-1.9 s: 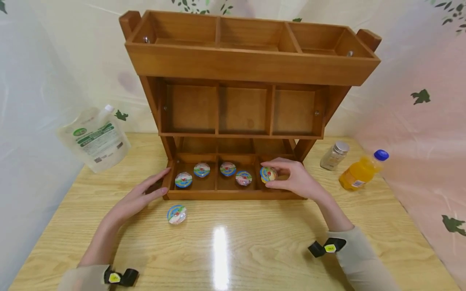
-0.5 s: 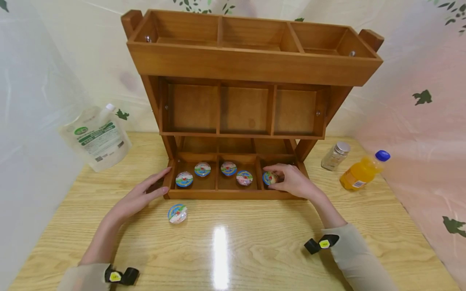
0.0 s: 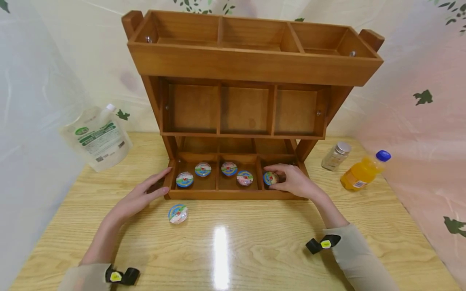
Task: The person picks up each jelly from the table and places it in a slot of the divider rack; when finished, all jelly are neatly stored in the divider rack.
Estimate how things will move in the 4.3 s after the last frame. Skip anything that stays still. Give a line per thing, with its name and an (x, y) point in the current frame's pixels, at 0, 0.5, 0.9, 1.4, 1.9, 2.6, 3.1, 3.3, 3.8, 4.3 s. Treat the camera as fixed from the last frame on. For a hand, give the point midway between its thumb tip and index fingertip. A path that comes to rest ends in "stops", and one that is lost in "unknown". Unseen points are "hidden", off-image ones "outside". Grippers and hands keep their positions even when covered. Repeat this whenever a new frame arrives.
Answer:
jelly cup with blue and pink lid: (178, 213) (178, 213) (178, 213) (178, 213) (178, 213) (178, 214) (184, 213) (189, 210) (218, 200) (247, 187)
right hand: (268, 178) (259, 166) (227, 171) (197, 184) (176, 205) (174, 216) (179, 216) (184, 213) (212, 203) (241, 190)

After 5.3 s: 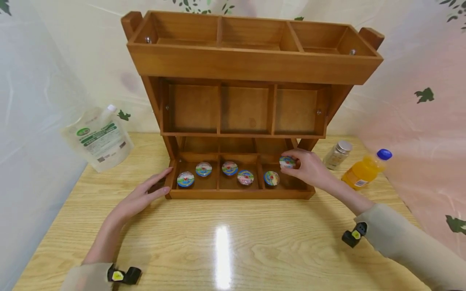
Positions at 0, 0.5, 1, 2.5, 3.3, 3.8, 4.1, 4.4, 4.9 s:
right hand: (282, 163) (281, 166) (279, 169) (325, 155) (344, 125) (343, 119) (343, 119) (345, 120) (351, 123)

